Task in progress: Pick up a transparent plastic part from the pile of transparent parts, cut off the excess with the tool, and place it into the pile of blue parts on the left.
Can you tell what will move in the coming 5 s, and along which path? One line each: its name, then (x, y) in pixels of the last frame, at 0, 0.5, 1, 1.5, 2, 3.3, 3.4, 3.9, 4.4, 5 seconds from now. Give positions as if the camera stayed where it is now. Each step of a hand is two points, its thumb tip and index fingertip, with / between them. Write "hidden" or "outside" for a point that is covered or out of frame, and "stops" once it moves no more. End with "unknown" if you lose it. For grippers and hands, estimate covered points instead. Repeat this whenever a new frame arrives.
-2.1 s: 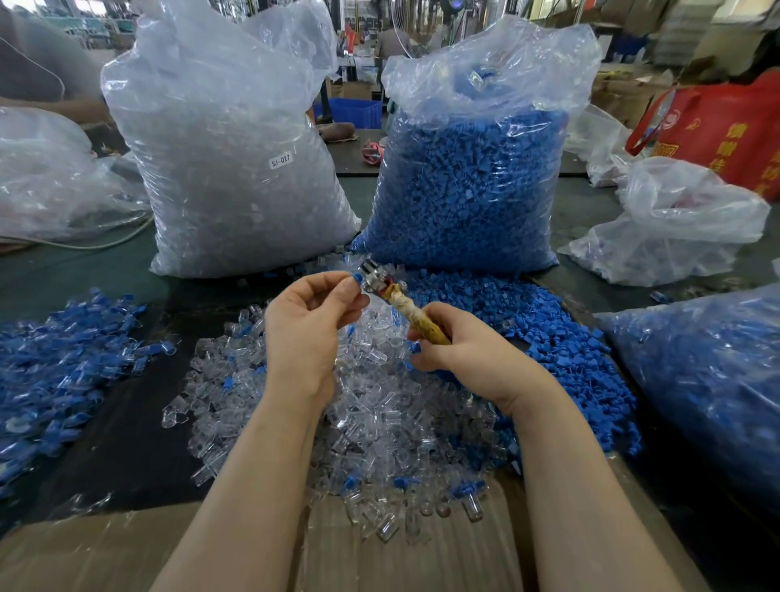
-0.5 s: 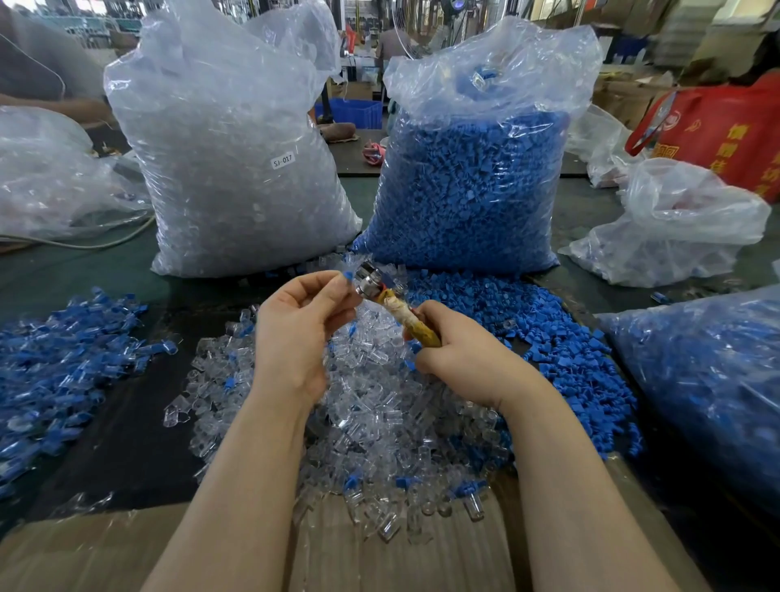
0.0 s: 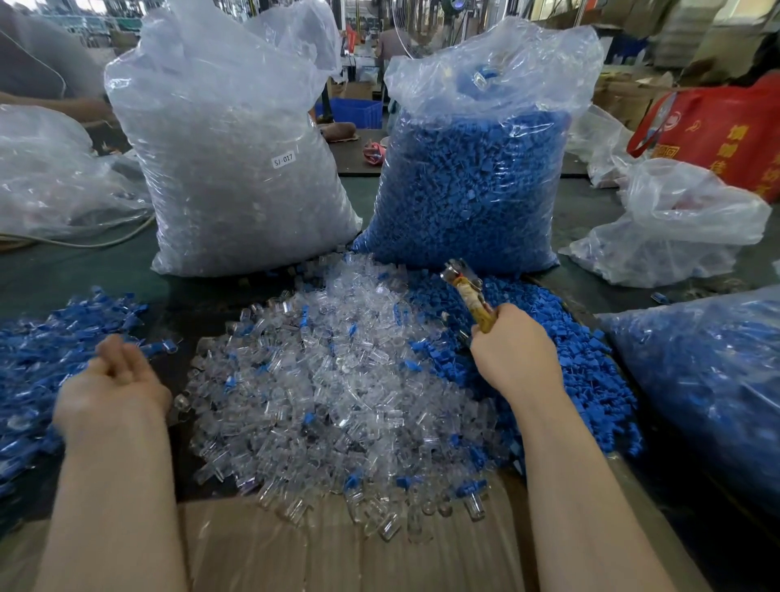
cutting pliers with taped yellow handle: (470, 297) (454, 325) (452, 325) (453, 287) (446, 271) (433, 259) (432, 258) (430, 271) (407, 304) (406, 307)
small clear and blue plastic part: hidden hidden hidden hidden hidden (406, 293) (407, 293) (394, 287) (358, 272) (364, 267)
right hand: (477, 328)/(487, 331) (472, 356)/(476, 344) (473, 351)/(483, 347) (450, 317)/(453, 311) (437, 306)/(434, 302) (408, 292)/(414, 290) (409, 292)/(412, 290) (412, 319)/(408, 302) (407, 356)/(400, 329) (415, 353)/(402, 328)

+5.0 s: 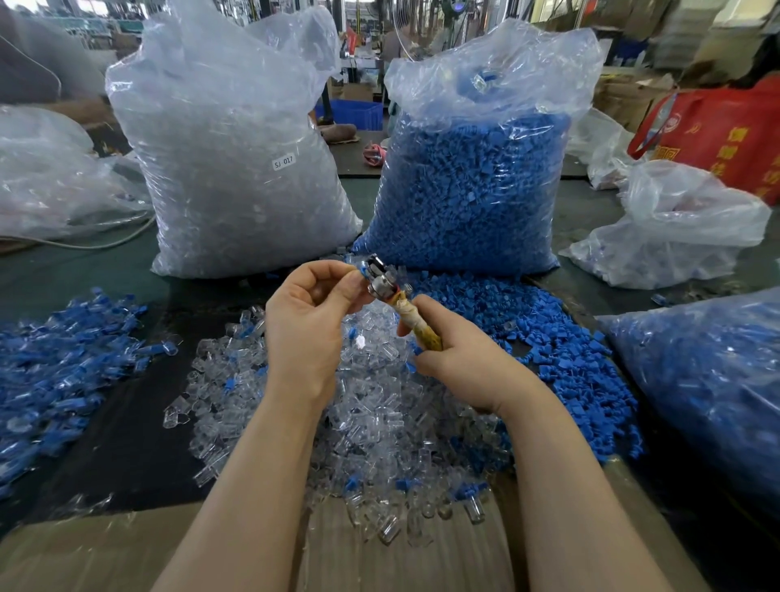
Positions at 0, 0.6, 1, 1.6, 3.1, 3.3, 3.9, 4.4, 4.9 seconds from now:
cutting pliers with taped yellow handle: (406, 309) (403, 303) (456, 301) (453, 329) (448, 279) (448, 276) (446, 268) (432, 269) (429, 269)
small clear and blue plastic part: (363, 269) (330, 266) hidden hidden hidden hidden hidden hidden hidden
small clear and blue plastic part: hidden hidden hidden hidden (379, 305) (384, 299) (385, 296) (399, 299) (402, 291)
left hand: (356, 275)/(358, 271) (325, 274)/(322, 270) unknown
right hand: (415, 355)/(401, 330) (414, 347)/(411, 332) (465, 323)/(463, 312) (469, 357)/(481, 352) (429, 312)/(431, 310) (429, 307)/(430, 309) (417, 299)/(427, 305) (407, 296)/(415, 304) (409, 293)/(413, 299)

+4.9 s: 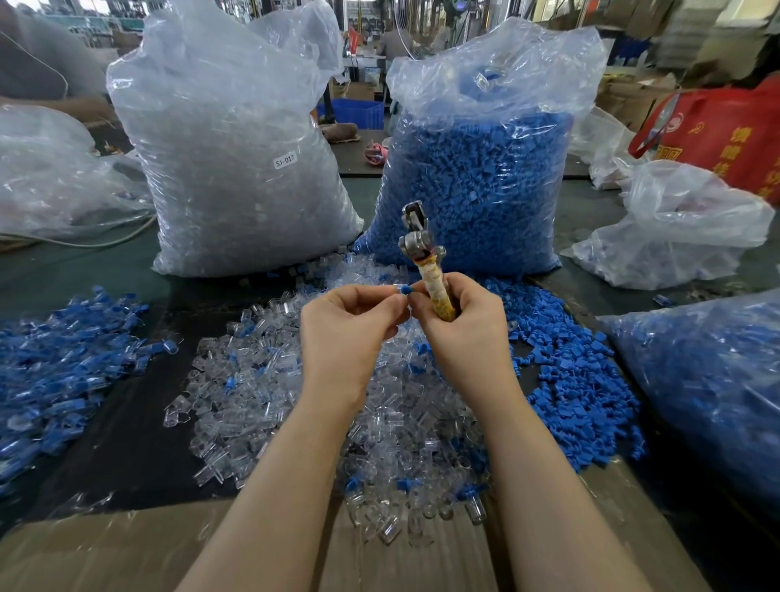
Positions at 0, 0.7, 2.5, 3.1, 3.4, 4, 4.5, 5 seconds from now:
cutting pliers with taped yellow handle: (430, 269) (420, 308) (467, 307) (458, 326) (450, 330) (460, 312) (478, 268) (473, 256)
small clear and blue plastic part: (403, 290) (375, 278) hidden hidden hidden hidden hidden hidden
left hand: (402, 300)/(398, 295) (368, 283)/(368, 280) outside (338, 314)/(336, 298) (351, 342)/(349, 320) (359, 315)/(361, 311) (405, 315)/(388, 319) (425, 313)/(419, 319)
right hand: (411, 293)/(414, 299) (413, 346)/(411, 336) (473, 340)/(482, 346) (470, 356)/(484, 355) (463, 356)/(472, 350) (468, 343)/(481, 340) (441, 295)/(456, 300) (424, 284)/(440, 290)

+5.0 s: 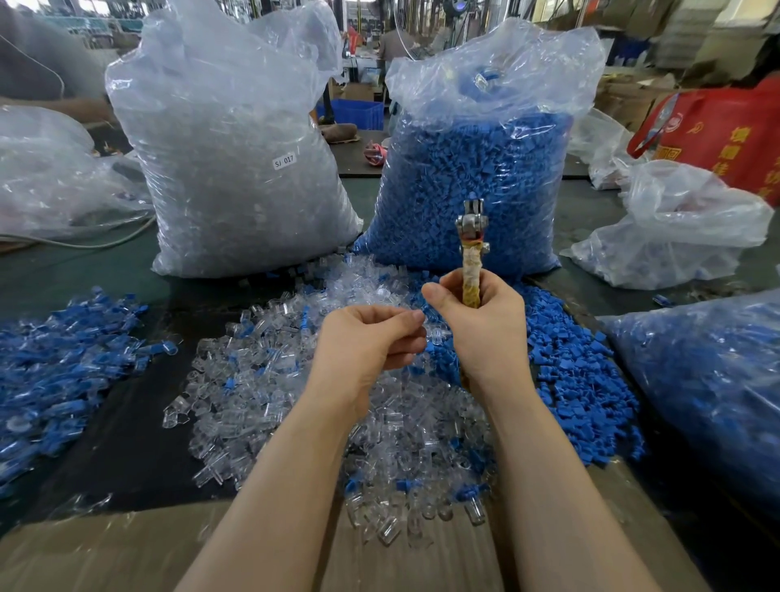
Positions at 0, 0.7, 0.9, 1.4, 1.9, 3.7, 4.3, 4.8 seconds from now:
cutting pliers with taped yellow handle: (472, 256) (445, 259) (441, 260) (447, 262) (417, 314) (465, 328) (460, 330) (462, 305)
small clear and blue plastic part: (418, 314) (406, 300) (409, 299) (398, 296) (376, 283) hidden hidden hidden
left hand: (424, 313)/(418, 320) (401, 304)/(399, 296) (411, 304)/(411, 295) (393, 299)/(389, 296) (368, 288)/(370, 283) (207, 286)/(206, 271) (329, 344)/(321, 334) (332, 333)/(337, 325)
right hand: (423, 284)/(439, 290) (413, 287)/(431, 289) (413, 289)/(427, 286) (426, 301)/(418, 294) (422, 351)/(410, 337) (470, 358)/(486, 356) (473, 359)/(483, 357) (459, 331)/(473, 330)

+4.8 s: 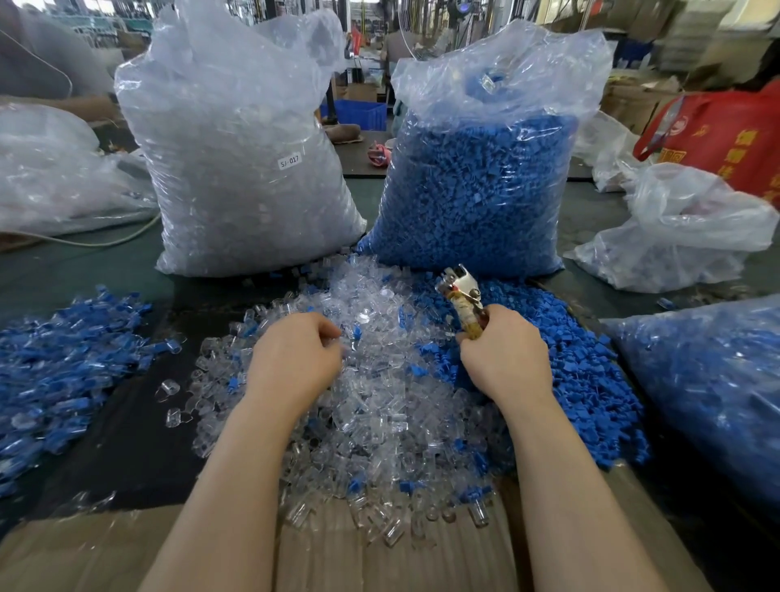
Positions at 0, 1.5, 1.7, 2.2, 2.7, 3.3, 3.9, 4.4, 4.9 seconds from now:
cutting pliers with taped yellow handle: (466, 306) (444, 277) (444, 277) (451, 274) (442, 274) (436, 276) (427, 311) (422, 314) (418, 315)
small clear and blue plastic part: hidden (417, 306) (417, 307) (413, 304) (411, 294) (409, 294) (388, 279) (387, 281) (381, 281)
left hand: (336, 333)/(341, 326) (417, 315)/(410, 316) (414, 313)/(411, 314) (406, 309)/(404, 307) (411, 302)/(407, 299) (408, 298)/(403, 296) (380, 286)/(385, 285) (378, 286)/(380, 285) (370, 285)/(374, 284)
right hand: (463, 333)/(476, 331) (421, 310)/(422, 304) (421, 311)/(417, 304) (425, 294)/(425, 297) (418, 290)/(427, 302) (418, 301)/(417, 308) (414, 350)/(410, 339) (426, 354)/(416, 348) (420, 352)/(413, 346)

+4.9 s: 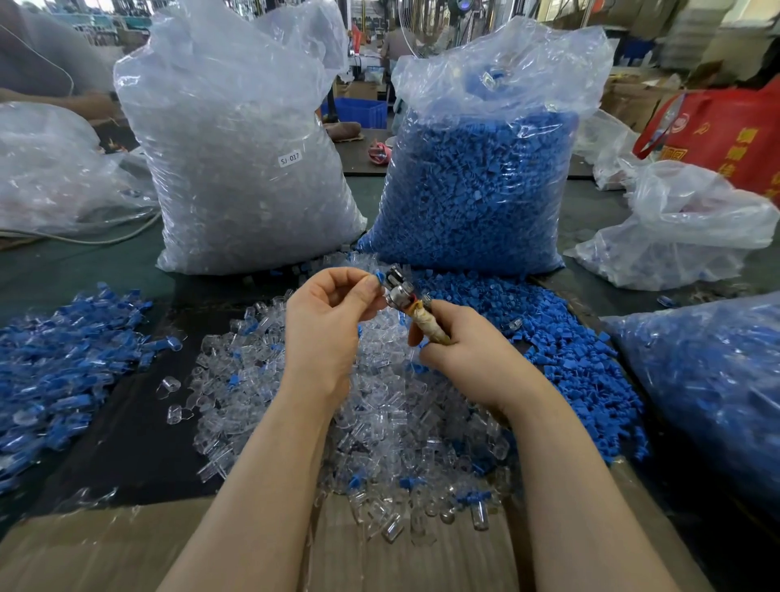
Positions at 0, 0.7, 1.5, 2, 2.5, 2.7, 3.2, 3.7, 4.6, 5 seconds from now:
cutting pliers with taped yellow handle: (418, 312) (418, 312) (493, 306) (493, 327) (477, 308) (475, 301) (477, 284) (474, 280) (438, 273) (446, 268)
small clear and blue plastic part: hidden hidden hidden hidden hidden hidden (375, 333) (383, 310) (410, 297) (403, 293)
right hand: (420, 349)/(413, 344) (423, 350)/(416, 346) (488, 337)/(507, 336) (493, 359)/(507, 361) (481, 338)/(490, 335) (474, 323)/(482, 323) (461, 304)/(464, 309) (451, 298)/(455, 304) (418, 293)/(424, 296) (415, 288)/(423, 293)

